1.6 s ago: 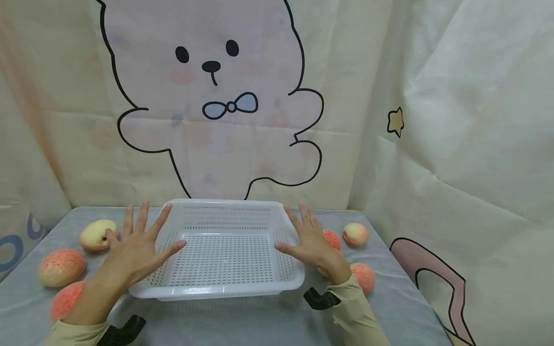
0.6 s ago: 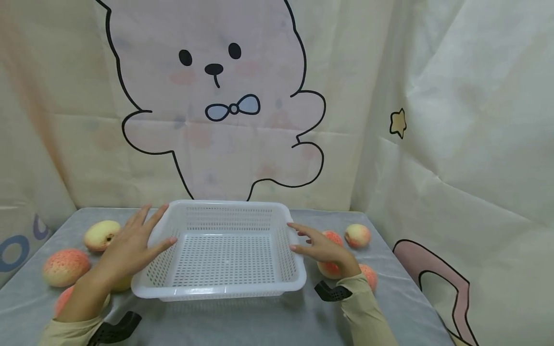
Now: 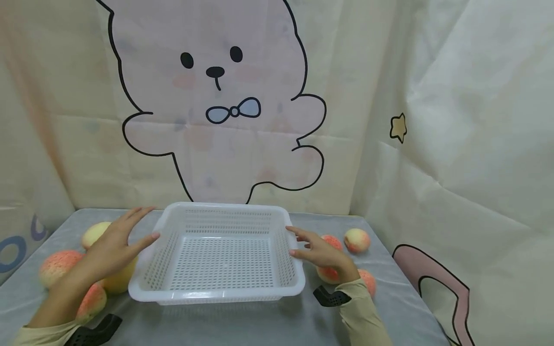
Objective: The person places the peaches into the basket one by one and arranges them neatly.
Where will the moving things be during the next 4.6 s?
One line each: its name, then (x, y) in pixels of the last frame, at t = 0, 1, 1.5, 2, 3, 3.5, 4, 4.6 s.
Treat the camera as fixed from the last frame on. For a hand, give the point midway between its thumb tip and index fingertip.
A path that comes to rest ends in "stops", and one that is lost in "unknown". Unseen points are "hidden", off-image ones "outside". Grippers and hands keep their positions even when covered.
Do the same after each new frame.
speckled pink peach: (60, 267) (60, 267) (60, 267) (60, 267) hidden hidden hidden (75, 232)
left hand: (159, 221) (87, 223) (68, 233) (66, 250) unknown

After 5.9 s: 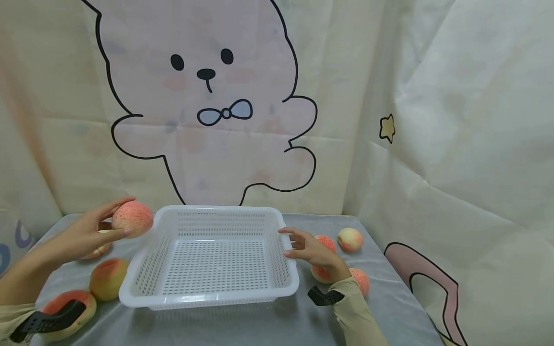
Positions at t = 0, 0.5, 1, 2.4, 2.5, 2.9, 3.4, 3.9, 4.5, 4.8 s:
speckled pink peach: (132, 219) (152, 212) (167, 211) (187, 224) (187, 226) (188, 235) (184, 240) stops
left hand: (135, 215) (155, 209) (173, 208) (195, 224) (195, 225) (194, 234) (190, 239) (189, 234) (175, 212) (150, 211)

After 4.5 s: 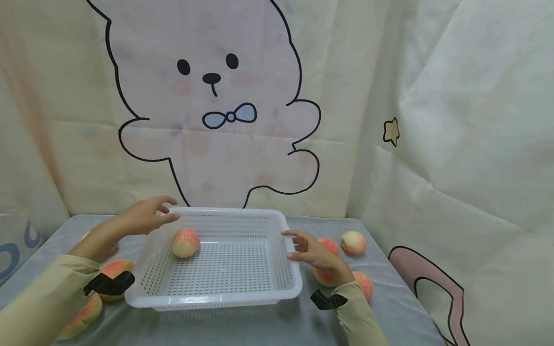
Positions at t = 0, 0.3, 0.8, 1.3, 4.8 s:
left hand: (180, 214) (156, 212) (126, 220) (108, 232) unknown

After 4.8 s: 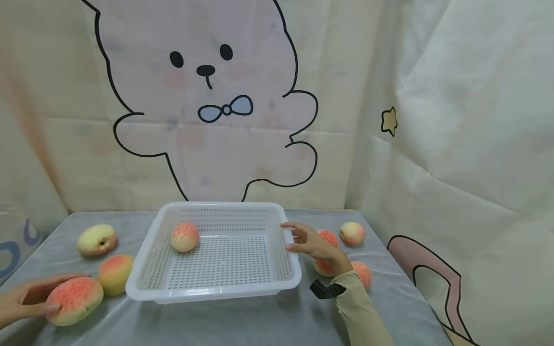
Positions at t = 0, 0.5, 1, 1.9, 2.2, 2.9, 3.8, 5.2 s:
large red peach: hidden (68, 293) (78, 253) (164, 224) (172, 233) (175, 242) (177, 251) (178, 257)

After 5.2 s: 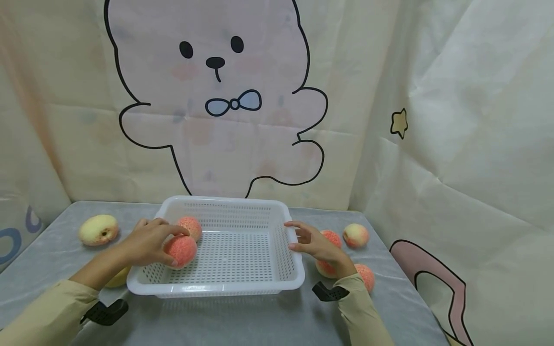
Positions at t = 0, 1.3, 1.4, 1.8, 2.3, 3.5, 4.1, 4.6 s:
left hand: (186, 253) (186, 238) (185, 235) (176, 224) (148, 214) (108, 211) (87, 212) (89, 220)

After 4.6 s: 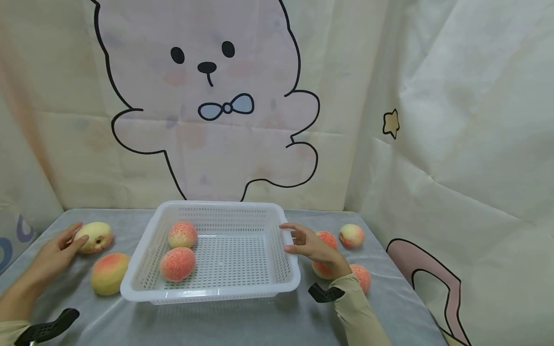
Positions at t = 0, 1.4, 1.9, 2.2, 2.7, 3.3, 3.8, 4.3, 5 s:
pale yellow peach with pink blush: (94, 237) (95, 234) (106, 215) (120, 207) (150, 203) (190, 209) (206, 225) (210, 231) (208, 239)
left hand: (81, 227) (93, 227) (104, 209) (121, 202) (156, 199) (197, 208) (215, 223) (219, 230) (216, 240)

